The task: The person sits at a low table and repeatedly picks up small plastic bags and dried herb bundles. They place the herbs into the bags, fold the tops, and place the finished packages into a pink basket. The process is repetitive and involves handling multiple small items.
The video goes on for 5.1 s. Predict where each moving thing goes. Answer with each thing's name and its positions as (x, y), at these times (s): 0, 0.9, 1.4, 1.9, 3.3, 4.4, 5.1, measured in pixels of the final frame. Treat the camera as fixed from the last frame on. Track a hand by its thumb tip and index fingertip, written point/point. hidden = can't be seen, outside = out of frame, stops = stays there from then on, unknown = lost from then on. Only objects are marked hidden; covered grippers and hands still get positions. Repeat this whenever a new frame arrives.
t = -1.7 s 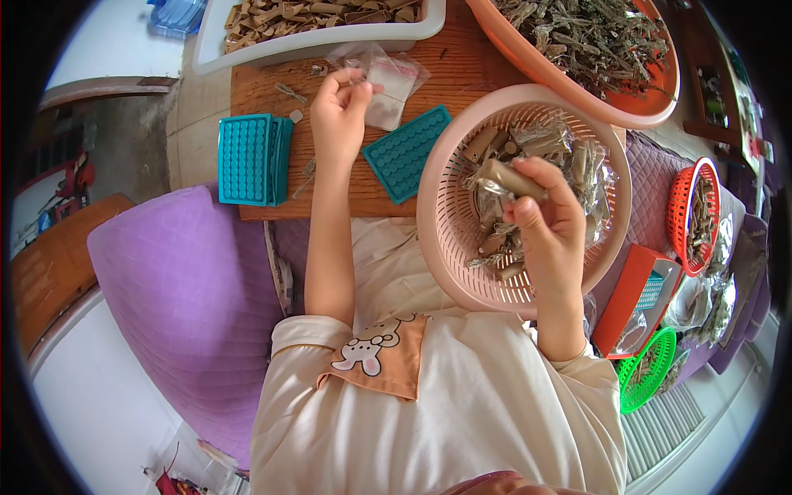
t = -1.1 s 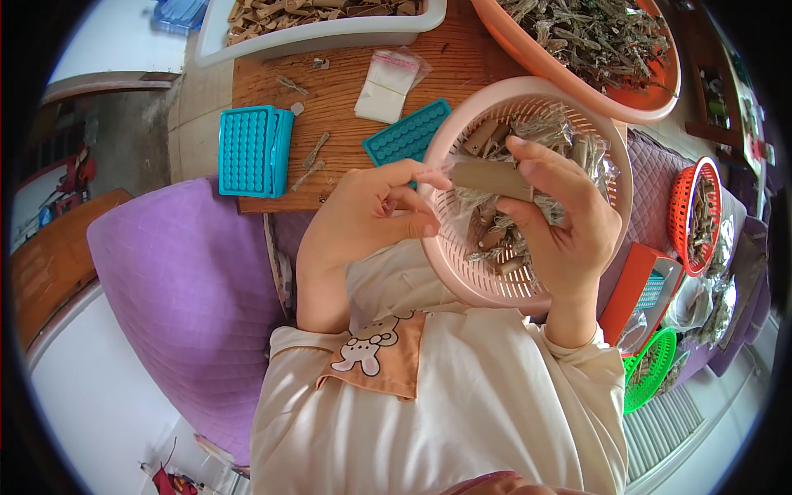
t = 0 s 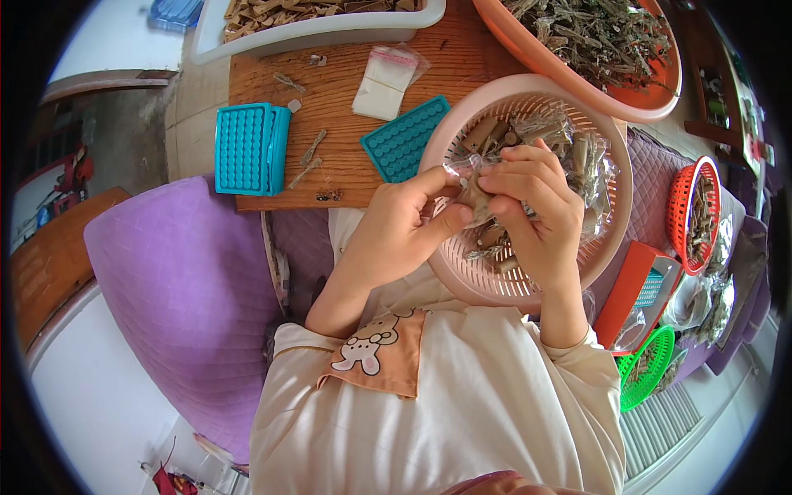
brown paper tube: (473, 196) (469, 210) (457, 214) hidden (456, 256) (499, 229) hidden
small clear plastic bag: (470, 192) (476, 207) (464, 200) (456, 226) (467, 255) (506, 224) hidden
left hand: (471, 210)/(464, 183) (470, 203)/(471, 176) (436, 166)/(431, 162) (438, 196)/(441, 184) (430, 210)/(427, 214) (457, 240)/(461, 229) (376, 71)/(358, 70)
right hand: (482, 204)/(489, 182) (485, 199)/(466, 171) (462, 204)/(460, 179) (454, 211)/(446, 192) (484, 227)/(463, 218) (560, 191)/(546, 184) (488, 174)/(483, 145)

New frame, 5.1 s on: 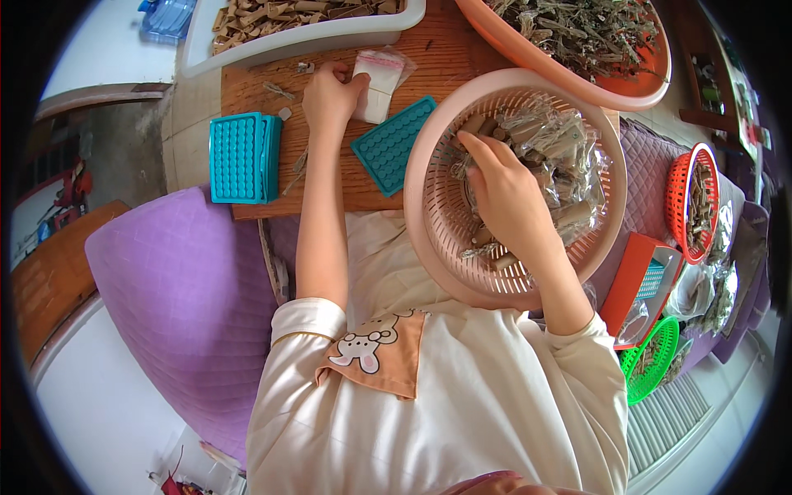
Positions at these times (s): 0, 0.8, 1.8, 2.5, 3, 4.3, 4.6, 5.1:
brown paper tube: hidden (504, 161) (508, 158) (519, 183) (478, 201) (466, 215) (458, 191) (465, 209)
small clear plastic bag: hidden (356, 77) (479, 177) (482, 197) (481, 191) (472, 201) (460, 183) (467, 236)
left hand: (364, 75)/(346, 75) (353, 89)/(352, 79) (465, 176)/(457, 147) (462, 230)/(456, 177) (469, 227)/(459, 181) (457, 186)/(451, 153) (448, 181)/(432, 151) (450, 204)/(462, 192)
right hand: (478, 172)/(471, 143) (496, 180)/(515, 160) (512, 178)/(518, 145) (526, 199)/(548, 161) (502, 196)/(506, 176) (486, 188)/(499, 159) (473, 173)/(462, 151) (470, 227)/(463, 198)

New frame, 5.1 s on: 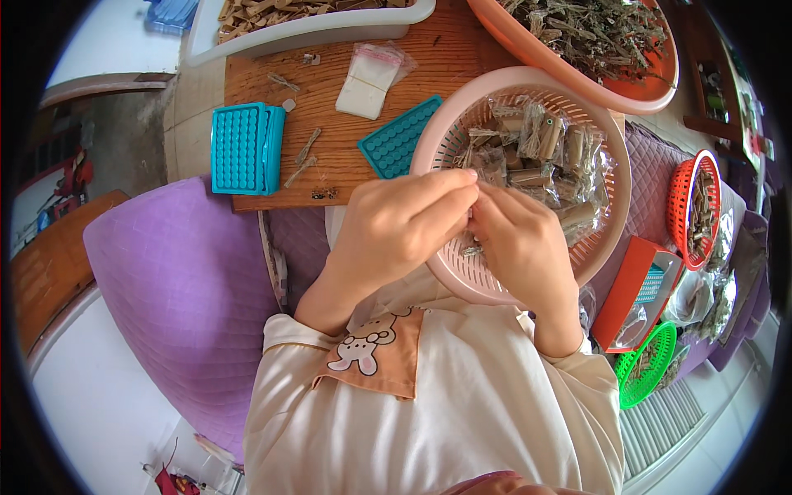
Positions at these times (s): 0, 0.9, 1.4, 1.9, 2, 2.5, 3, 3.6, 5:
brown paper tube: (471, 204) (486, 246) (482, 267) (611, 143) stops
small clear plastic bag: (473, 233) (492, 242) (486, 266) (614, 140) stops
brown paper tube: hidden hidden hidden hidden hidden (515, 215) (536, 147) (478, 167) (528, 157)
left hand: (456, 200)/(468, 188) (468, 213)/(448, 212) (458, 228)/(418, 208) (370, 134)/(394, 157) (376, 136)/(400, 164) (402, 169)/(418, 200) (513, 248)/(483, 221) (454, 160)/(446, 163) (329, 56)/(333, 58)
right hand: (474, 224)/(469, 194) (524, 231)/(488, 195) (545, 205)/(525, 249) (563, 200)/(559, 180) (523, 225)/(510, 206) (525, 224)/(510, 202) (550, 167)/(532, 142) (477, 191)/(484, 148) (541, 179)/(528, 135)

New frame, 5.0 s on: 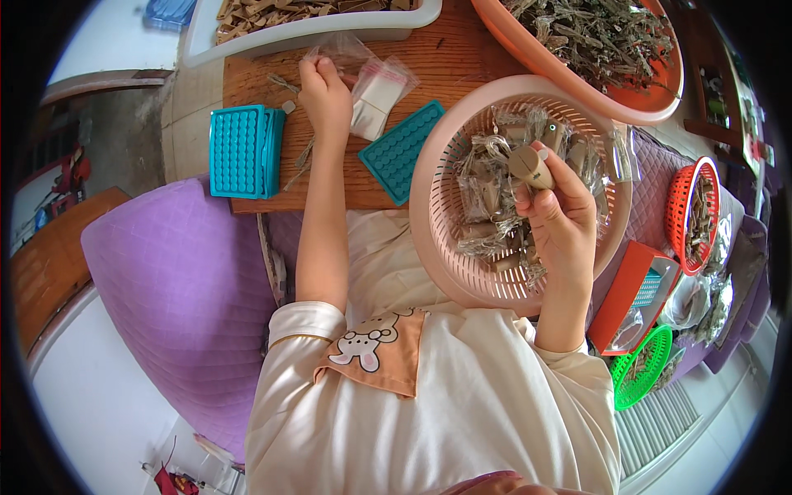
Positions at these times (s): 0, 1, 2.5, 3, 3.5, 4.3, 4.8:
brown paper tube: (531, 168) (537, 180) (481, 218) (453, 233) (440, 216) (451, 230) (456, 215)
small clear plastic bag: (343, 56) (464, 193) (464, 227) (467, 223) (464, 198) (463, 227) (466, 207)
left hand: (329, 58)/(332, 59) (444, 226)/(442, 174) (473, 249)/(467, 206) (456, 211)/(470, 187) (443, 189)/(460, 169) (463, 207)/(468, 175) (462, 213)/(438, 159)
right hand: (543, 192)/(531, 145) (542, 207)/(562, 175) (495, 213)/(494, 183) (480, 224)/(465, 175) (497, 191)/(501, 138) (473, 209)/(475, 191) (488, 185)/(473, 172)

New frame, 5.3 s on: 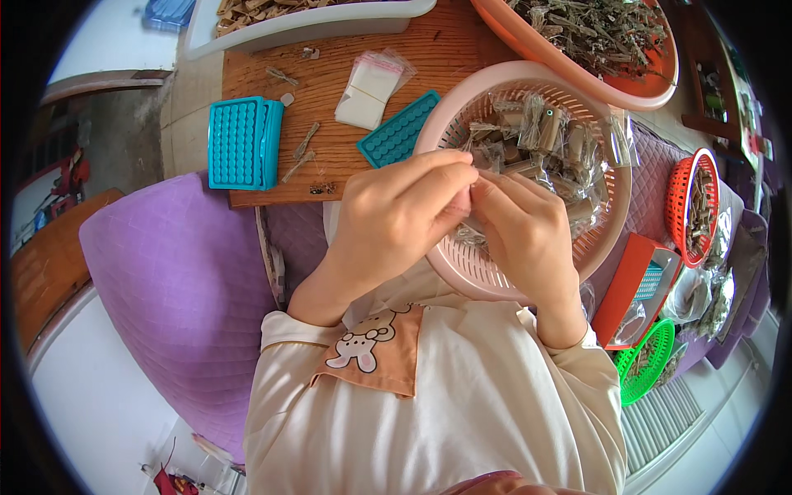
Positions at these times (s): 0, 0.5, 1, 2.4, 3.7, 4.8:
brown paper tube: (464, 207) (474, 219) (477, 251) hidden hidden hidden
small clear plastic bag: (468, 230) (486, 209) (488, 246) hidden hidden hidden
brown paper tube: hidden hidden hidden hidden (559, 126) (484, 174)
left hand: (460, 188)/(471, 167) (351, 183)/(359, 165) (448, 220)/(437, 217) (387, 170)/(394, 187) (502, 215)/(471, 188) (452, 181)/(440, 179)
right hand: (475, 206)/(471, 184) (522, 201)/(502, 172) (528, 245)/(482, 221) (491, 147)/(486, 121) (579, 135)/(541, 91) (500, 185)/(491, 158)

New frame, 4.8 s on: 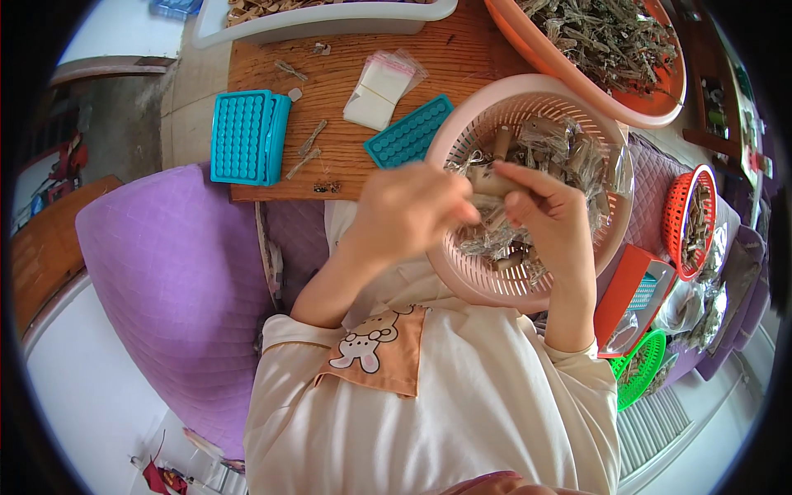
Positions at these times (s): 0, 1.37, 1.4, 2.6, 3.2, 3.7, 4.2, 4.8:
brown paper tube: (491, 182) (514, 156) (518, 153) (505, 159) (473, 193) (451, 206) (446, 204) (461, 200)
small clear plastic bag: hidden (345, 44) (346, 44) (428, 155) (442, 194) (461, 194) (470, 189) (474, 190)
left hand: (461, 188)/(448, 185) (346, 61)/(347, 63) (348, 64)/(350, 65) (419, 194)/(414, 157) (441, 217)/(438, 170) (464, 212)/(457, 179) (455, 184)/(461, 163) (470, 187)/(470, 162)
right hand: (507, 193)/(499, 166) (520, 173)/(517, 143) (523, 170)/(521, 140) (506, 183)/(525, 154) (494, 203)/(489, 170) (466, 225)/(469, 189) (486, 226)/(505, 159) (494, 188)/(493, 150)

